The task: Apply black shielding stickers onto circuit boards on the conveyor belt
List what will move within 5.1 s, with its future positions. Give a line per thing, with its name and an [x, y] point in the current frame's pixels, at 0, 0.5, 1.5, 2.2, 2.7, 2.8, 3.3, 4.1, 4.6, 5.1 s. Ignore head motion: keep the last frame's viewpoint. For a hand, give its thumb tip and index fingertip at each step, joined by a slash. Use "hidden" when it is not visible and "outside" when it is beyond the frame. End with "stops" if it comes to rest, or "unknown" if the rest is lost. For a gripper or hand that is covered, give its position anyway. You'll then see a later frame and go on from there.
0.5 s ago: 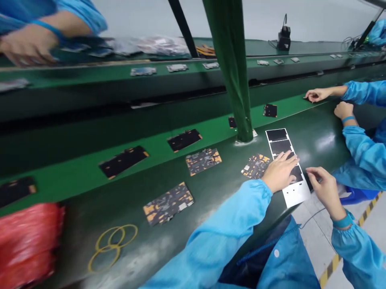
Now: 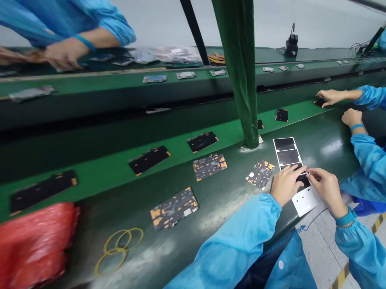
black and copper circuit board: [174, 208] [174, 208] [174, 208] [174, 208] [174, 208] [174, 208] [214, 235] [225, 247] [223, 253] [232, 241]
black shielding sticker: [303, 181] [304, 181] [316, 223] [252, 223] [225, 224] [226, 224] [227, 227] [226, 233] [218, 243] [224, 247]
left hand: [302, 183]/[307, 167] [305, 184]/[308, 168] [256, 148]/[262, 150] [235, 137]/[245, 129] [223, 217]/[230, 214] [215, 217]/[223, 203] [219, 246]/[208, 216] [219, 243]/[215, 231] [208, 248]/[213, 260] [223, 265]/[209, 226]
right hand: [309, 173]/[306, 172] [312, 174]/[310, 170] [319, 218]/[320, 215] [274, 208]/[271, 213] [247, 211]/[248, 208] [248, 210]/[250, 213] [254, 214]/[259, 216] [250, 216]/[258, 218] [243, 225]/[248, 222] [244, 228]/[257, 231]

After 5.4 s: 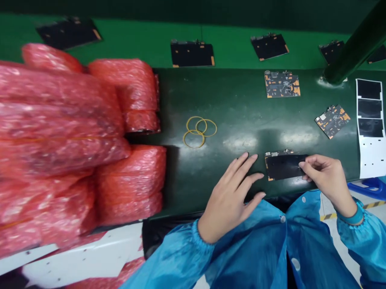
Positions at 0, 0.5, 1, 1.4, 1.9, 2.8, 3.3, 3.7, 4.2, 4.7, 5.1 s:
black and copper circuit board: [285, 165] [285, 165] [285, 165] [285, 165] [285, 165] [282, 163] [280, 162] [288, 165] [124, 9] outside outside
black shielding sticker: [287, 166] [284, 168] [284, 167] [284, 168] [283, 167] [284, 166] [278, 163] [290, 168] [118, 5] outside outside
left hand: [261, 190]/[263, 176] [264, 193]/[267, 181] [266, 191]/[266, 181] [265, 191]/[265, 181] [265, 191]/[266, 181] [266, 197]/[276, 174] [265, 195]/[275, 175] [279, 179]/[288, 157] [137, 14]/outside [348, 128]/[356, 122] [357, 128]/[370, 111]
right hand: [297, 162]/[302, 168] [297, 163]/[302, 169] [298, 164]/[302, 169] [298, 164]/[302, 169] [297, 164]/[301, 169] [307, 167]/[304, 163] [279, 189]/[277, 159] [306, 167]/[312, 142] [302, 167]/[303, 149] outside/[379, 145] [374, 124]/[373, 117]

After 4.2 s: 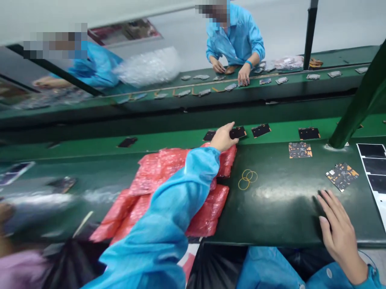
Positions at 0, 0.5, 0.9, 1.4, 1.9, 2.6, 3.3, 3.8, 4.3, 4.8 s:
black and copper circuit board: [238, 132] [313, 136] stops
black shielding sticker: [238, 133] [312, 137] stops
black shielding sticker: [378, 184] [378, 184] [378, 184] outside outside outside outside outside outside outside
left hand: [239, 130]/[236, 124] [363, 179]/[372, 174] [383, 180]/outside outside outside outside outside outside outside [383, 164]/outside
right hand: [322, 218]/[318, 197] outside outside outside outside outside outside outside outside outside

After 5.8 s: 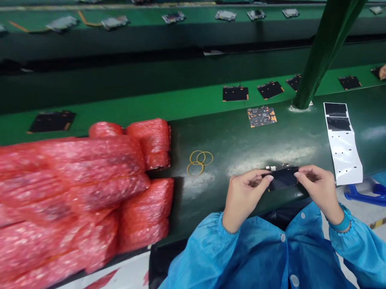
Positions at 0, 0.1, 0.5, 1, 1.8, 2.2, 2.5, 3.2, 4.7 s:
black shielding sticker: [282, 178] [280, 177] [268, 170] [252, 169] [247, 168] [248, 167] [249, 166] [251, 162] hidden
left hand: [271, 176]/[272, 174] [271, 178]/[273, 173] [260, 196]/[265, 185] [261, 197]/[266, 189] [260, 198]/[266, 190] [261, 198]/[266, 190] [261, 198]/[265, 190] [270, 207]/[276, 185] [249, 100]/[243, 85]
right hand: [295, 173]/[295, 174] [295, 173]/[296, 175] [295, 173]/[300, 177] [293, 173]/[298, 176] [292, 172]/[298, 176] [292, 172]/[297, 176] [293, 173]/[297, 176] [294, 174]/[295, 177] [351, 139]/[346, 133]

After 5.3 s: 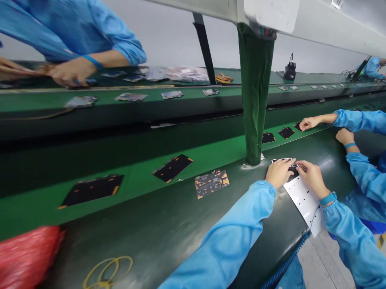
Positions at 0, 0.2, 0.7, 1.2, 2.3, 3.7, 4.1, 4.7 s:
black shielding sticker: [293, 173] [291, 172] [291, 172] [291, 171] [264, 219] [218, 277] [216, 277] outside
left hand: [291, 172]/[295, 160] [291, 172]/[296, 159] [291, 170]/[295, 157] [293, 170]/[295, 156] [254, 204]/[259, 186] outside outside outside/[209, 276]
right hand: [299, 168]/[294, 164] [297, 167]/[293, 165] [295, 166]/[294, 168] [297, 165]/[295, 168] [281, 211]/[280, 211] [235, 253]/[246, 253] [233, 254]/[245, 254] [236, 266]/[241, 273]

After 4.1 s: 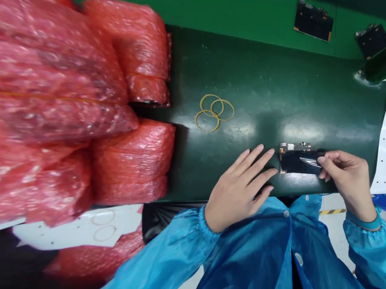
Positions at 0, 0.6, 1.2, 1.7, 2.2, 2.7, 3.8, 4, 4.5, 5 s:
black shielding sticker: [302, 162] [304, 171] [301, 168] [300, 164] [299, 164] [298, 164] [298, 162] [298, 162] [300, 162] [309, 180]
left hand: [269, 185]/[277, 173] [292, 187]/[302, 158] [285, 173]/[291, 154] [268, 177]/[275, 168] [267, 177]/[274, 171] [267, 178]/[274, 171] [271, 187]/[286, 172] [274, 188]/[288, 169] [275, 185]/[290, 166] [287, 170]/[298, 137]
right hand: [315, 156]/[318, 161] [326, 168]/[322, 173] [323, 165]/[321, 172] [313, 162]/[314, 166] [314, 163]/[315, 167] [313, 163]/[315, 167] [312, 162]/[312, 167] [313, 163]/[312, 167] [314, 163]/[311, 167] [329, 194]/[323, 194]

